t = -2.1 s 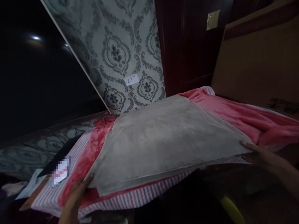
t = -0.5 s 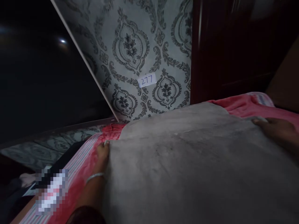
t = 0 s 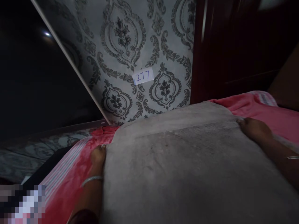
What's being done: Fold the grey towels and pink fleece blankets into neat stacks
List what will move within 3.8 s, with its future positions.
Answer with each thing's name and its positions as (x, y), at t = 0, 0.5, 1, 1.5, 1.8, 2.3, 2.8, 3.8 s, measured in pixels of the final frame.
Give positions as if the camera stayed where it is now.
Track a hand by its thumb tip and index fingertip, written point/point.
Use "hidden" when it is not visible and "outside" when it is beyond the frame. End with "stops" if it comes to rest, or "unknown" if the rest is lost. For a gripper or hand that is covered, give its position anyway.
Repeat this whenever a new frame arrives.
grey towel with woven band: (187, 171) (187, 181) (188, 172) (196, 171) (197, 174) (203, 181) (191, 182) (201, 178)
left hand: (104, 145)/(103, 146) (123, 144)/(119, 139) (165, 153)/(161, 142) (103, 182)/(100, 170) (140, 181)/(135, 164) outside/(166, 208) (130, 214)/(126, 187) outside/(193, 195)

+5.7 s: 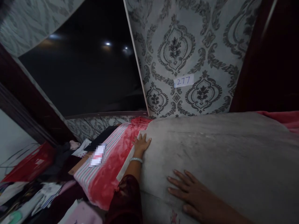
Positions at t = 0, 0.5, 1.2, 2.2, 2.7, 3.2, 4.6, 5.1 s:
grey towel with woven band: (217, 165) (214, 171) (214, 160) (223, 165) (240, 176) (235, 184) (265, 192) (240, 177)
left hand: (151, 139)/(146, 134) (167, 138)/(163, 132) (165, 144)/(163, 137) (194, 181)/(191, 164) (177, 214)/(178, 193) (130, 201)/(129, 200) (165, 147)/(169, 138) (206, 201)/(217, 181)
right hand: (182, 211)/(168, 191) (222, 146)/(219, 136) (268, 141)/(266, 133) (227, 178)/(219, 162) outside/(235, 208) (192, 215)/(182, 191) (205, 205)/(194, 176) (225, 168)/(213, 158)

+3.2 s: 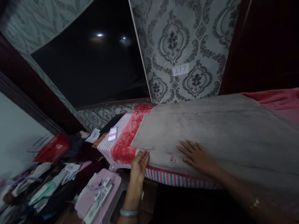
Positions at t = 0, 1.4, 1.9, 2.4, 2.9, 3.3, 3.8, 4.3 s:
grey towel with woven band: (208, 134) (223, 134) (213, 131) (208, 129) (212, 131) (215, 132) (218, 129) (215, 130)
left hand: (142, 151)/(142, 152) (165, 117)/(167, 112) (190, 146)/(198, 134) (196, 144)/(205, 132) (210, 150)/(218, 143) (222, 154)/(225, 145) (189, 126)/(185, 119) (190, 134)/(186, 125)
right hand: (182, 156)/(176, 146) (189, 147)/(184, 136) (205, 127)/(199, 124) (194, 116)/(194, 108) (202, 120)/(202, 113) (207, 121)/(206, 114) (193, 115)/(190, 108) (188, 118)/(186, 114)

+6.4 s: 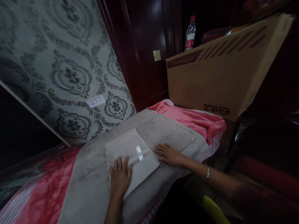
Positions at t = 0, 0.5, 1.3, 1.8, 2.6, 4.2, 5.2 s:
grey towel with woven band: (149, 148) (148, 148) (148, 151) (136, 155) (132, 158) (137, 158) (139, 161)
left hand: (129, 167)/(126, 158) (128, 166)/(126, 157) (129, 169)/(127, 159) (128, 169)/(126, 161) (129, 157)/(127, 148) (114, 140)/(112, 141) (124, 143)/(120, 140)
right hand: (158, 158)/(153, 150) (181, 133)/(182, 129) unknown

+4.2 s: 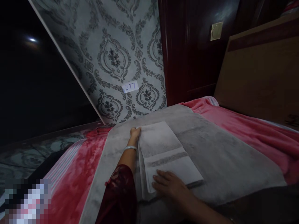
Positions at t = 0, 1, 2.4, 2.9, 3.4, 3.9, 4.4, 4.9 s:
grey towel with woven band: (163, 154) (162, 157) (159, 154) (155, 150) (150, 136) (150, 170) (151, 167) (151, 168)
left hand: (141, 127)/(139, 128) (150, 134)/(146, 129) (183, 195)/(173, 171) (152, 166)/(158, 160) (110, 95)/(110, 96) (122, 166)/(119, 167) (114, 165)/(113, 161) (136, 152)/(134, 145)
right hand: (158, 191)/(150, 187) (160, 132)/(159, 126) (187, 164)/(183, 150) (188, 151)/(181, 143) (188, 157)/(176, 152) (175, 153)/(173, 150) (177, 150)/(175, 141) (141, 153)/(139, 144)

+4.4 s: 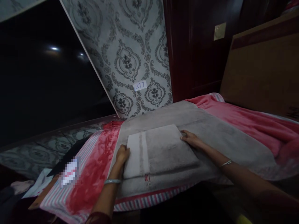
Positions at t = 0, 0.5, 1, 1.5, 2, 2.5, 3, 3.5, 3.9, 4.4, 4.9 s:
left hand: (128, 146)/(127, 144) (145, 138)/(143, 133) (145, 137)/(143, 133) (146, 149)/(143, 142) (146, 150)/(143, 142) (145, 151)/(142, 143) (145, 150)/(142, 143) (143, 152)/(141, 145) (143, 152)/(140, 145) (143, 147)/(139, 142) (135, 139)/(132, 136)
right hand: (180, 136)/(178, 130) (149, 138)/(148, 132) (173, 133)/(173, 126) (153, 160)/(153, 148) (185, 153)/(185, 143) (144, 143)/(141, 136) (169, 132)/(170, 126) (151, 162)/(151, 150) (172, 147)/(173, 138) (150, 141)/(149, 134) (150, 140)/(149, 134)

